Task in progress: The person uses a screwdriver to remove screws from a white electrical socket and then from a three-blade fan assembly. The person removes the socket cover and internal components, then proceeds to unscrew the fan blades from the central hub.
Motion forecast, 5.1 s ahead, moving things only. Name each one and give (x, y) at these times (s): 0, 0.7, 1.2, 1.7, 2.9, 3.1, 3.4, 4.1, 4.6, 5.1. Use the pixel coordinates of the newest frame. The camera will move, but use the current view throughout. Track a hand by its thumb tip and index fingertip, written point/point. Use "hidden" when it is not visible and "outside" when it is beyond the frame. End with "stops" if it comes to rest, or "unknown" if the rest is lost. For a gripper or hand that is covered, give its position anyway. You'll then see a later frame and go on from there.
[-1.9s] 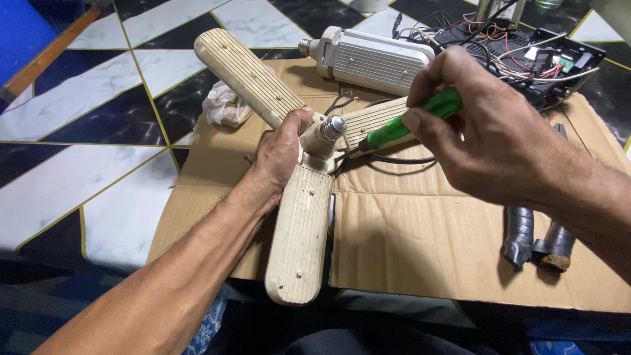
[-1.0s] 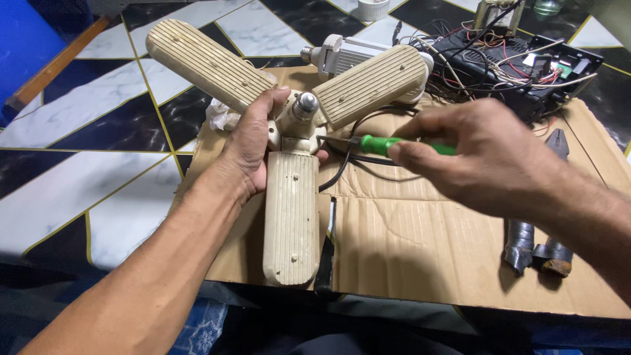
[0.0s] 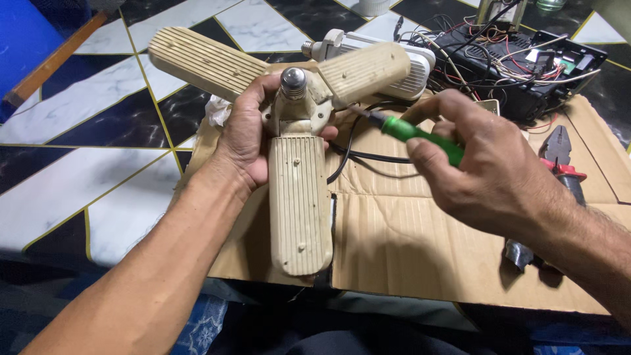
beige three-blade fan lamp: (295, 106) (293, 98) (289, 90) (285, 79) (289, 82) (289, 81) (291, 77) (295, 106) (296, 116) (298, 121)
green-handled screwdriver: (404, 131) (388, 135) (385, 136) (363, 128) (363, 110) (364, 106) (368, 109) (363, 133) (361, 140) (361, 141)
left hand: (280, 70)/(317, 89) (276, 63)/(306, 83) (209, 26)/(318, 71) (201, 21)/(321, 46) (206, 30)/(311, 43) (215, 39)/(316, 45) (224, 39)/(311, 31) (207, 61)/(318, 68) (224, 68)/(321, 87) (235, 78)/(323, 92)
right hand: (418, 145)/(414, 129) (405, 138)/(401, 144) (398, 130)/(398, 166) (383, 141)/(375, 134) (380, 111)/(368, 110) (387, 104)/(391, 132) (394, 90)/(391, 128) (382, 118)/(395, 165) (382, 113)/(362, 170) (389, 118)/(366, 166)

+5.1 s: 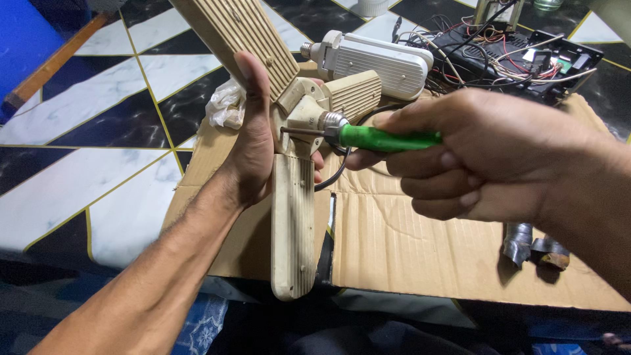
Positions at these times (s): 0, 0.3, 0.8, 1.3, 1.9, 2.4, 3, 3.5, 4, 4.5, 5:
green-handled screwdriver: (363, 138) (352, 136) (352, 150) (346, 145) (339, 141) (350, 145) (346, 146) (352, 145) (354, 149) (347, 149) (349, 142)
left hand: (238, 75)/(324, 90) (236, 73)/(326, 100) (231, 70)/(326, 106) (235, 75)/(323, 107) (234, 75)/(321, 103) (233, 80)/(315, 103) (236, 76)/(319, 95) (238, 78)/(323, 104) (239, 78)/(322, 104) (236, 81)/(315, 99) (237, 80)/(313, 87)
right hand: (390, 115)/(367, 163) (364, 129)/(384, 170) (365, 136)/(368, 173) (350, 166)/(335, 142) (345, 144)/(367, 161) (370, 134)/(358, 155) (346, 162)/(339, 144) (354, 160)/(366, 141) (359, 130)/(371, 171) (357, 170)/(373, 175) (360, 157)/(357, 144)

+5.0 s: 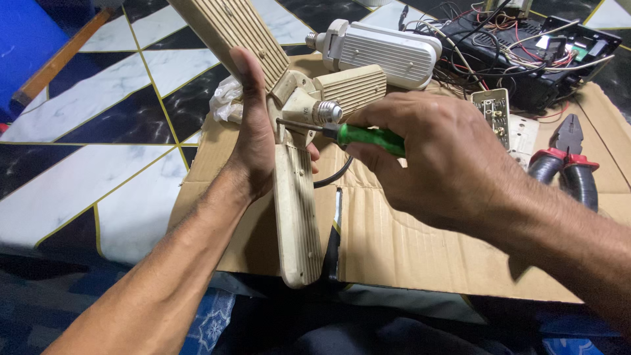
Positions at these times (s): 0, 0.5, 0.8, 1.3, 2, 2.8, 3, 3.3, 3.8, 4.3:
green-handled screwdriver: (350, 135) (353, 143) (345, 141) (356, 148) (356, 138) (356, 125) (356, 132) (346, 135) (351, 144) (351, 135)
right hand: (362, 150)/(358, 137) (367, 125)/(357, 143) (353, 162)/(333, 131) (372, 132)/(369, 158) (383, 126)/(375, 141) (400, 116)/(393, 125) (371, 112)/(360, 141) (351, 153)/(338, 134) (358, 128)/(347, 151) (352, 156)/(340, 135)

